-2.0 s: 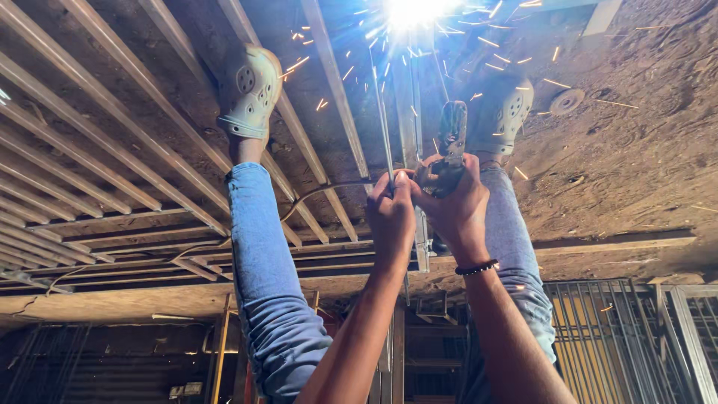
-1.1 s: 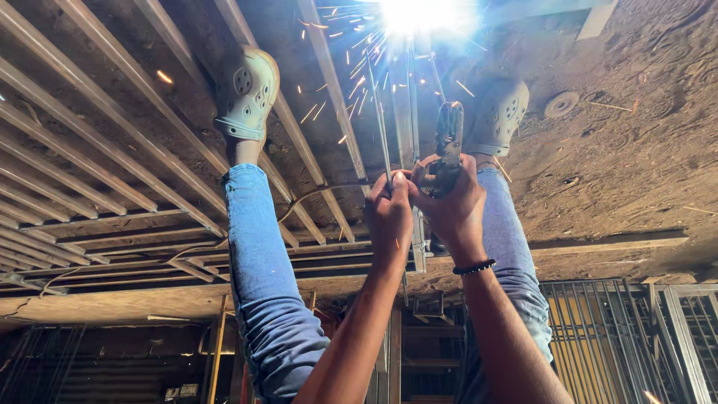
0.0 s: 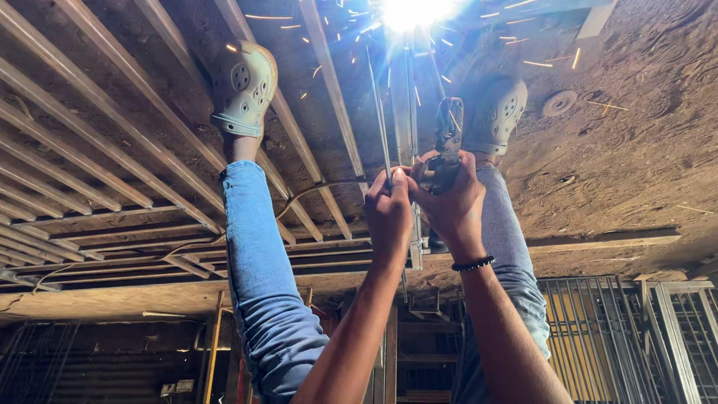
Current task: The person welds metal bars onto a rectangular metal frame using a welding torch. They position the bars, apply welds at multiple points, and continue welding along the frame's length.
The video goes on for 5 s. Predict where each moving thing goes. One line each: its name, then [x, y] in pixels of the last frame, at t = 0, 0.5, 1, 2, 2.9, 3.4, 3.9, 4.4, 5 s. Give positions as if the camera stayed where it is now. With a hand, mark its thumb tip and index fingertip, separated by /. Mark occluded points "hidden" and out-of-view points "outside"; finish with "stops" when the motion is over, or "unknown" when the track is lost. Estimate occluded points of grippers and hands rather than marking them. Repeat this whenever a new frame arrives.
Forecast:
right hand: [403, 178]/[440, 155] [403, 177]/[441, 154] [403, 178]/[444, 152] [403, 173]/[437, 152] [401, 172]/[438, 149] [402, 173]/[439, 151] [402, 173]/[438, 151] [399, 171]/[435, 148] [399, 171]/[418, 155]

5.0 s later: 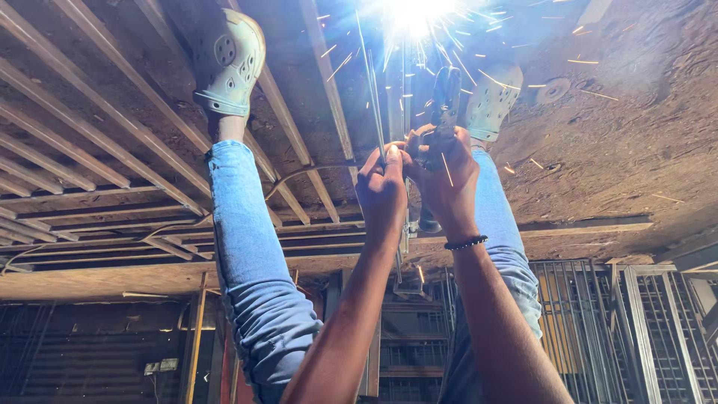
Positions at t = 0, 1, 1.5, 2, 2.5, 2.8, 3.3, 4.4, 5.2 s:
welding electrode holder: [443, 114] [440, 114] [439, 113] [437, 111] [469, 129] [465, 145] [477, 174] [527, 186] [433, 159]
bunch of spare welding rods: [379, 131] [377, 132] [377, 132] [375, 130] [396, 155] [405, 163] [411, 179] [441, 91] [379, 198]
left hand: [392, 154]/[404, 152] [389, 151]/[400, 147] [389, 148]/[403, 146] [387, 149]/[399, 145] [408, 155]/[420, 152] [416, 172]/[426, 173] [418, 175]/[417, 198] [418, 72]/[448, 44] [389, 220]/[395, 189]
right hand: [399, 157]/[419, 141] [397, 153]/[430, 132] [396, 152]/[430, 131] [395, 154]/[422, 132] [423, 155]/[466, 142] [429, 170]/[467, 154] [440, 188]/[477, 167] [507, 187]/[525, 178] [404, 190]/[447, 161]

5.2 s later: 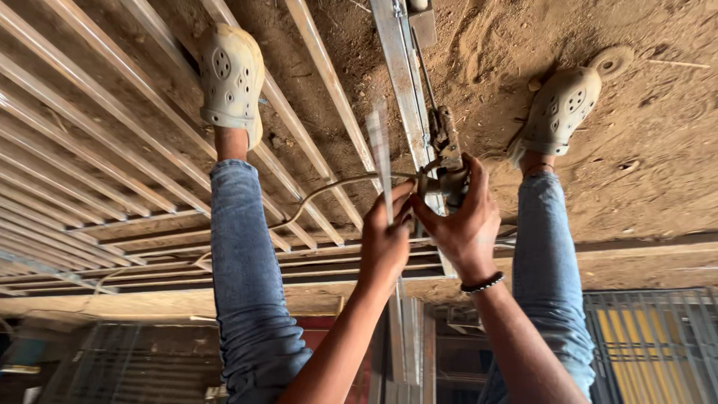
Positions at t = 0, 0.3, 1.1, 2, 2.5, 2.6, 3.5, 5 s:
welding electrode holder: [449, 159] [442, 152] [487, 122] [487, 112] [488, 106] [489, 107] [489, 103] [482, 100]
bunch of spare welding rods: [388, 208] [386, 200] [408, 193] [411, 188] stops
left hand: [403, 233]/[408, 197] [402, 221]/[408, 183] [432, 197]/[437, 181] [440, 190]/[440, 175] [438, 190]/[438, 173] [440, 190]/[440, 173] [440, 187]/[438, 168] [436, 185]/[433, 165]
right hand: [417, 197]/[466, 160] [409, 192]/[458, 152] [448, 153]/[512, 116] [451, 145]/[512, 104] [452, 144]/[509, 104] [451, 144]/[510, 102] [451, 141]/[513, 95] [445, 135]/[507, 92]

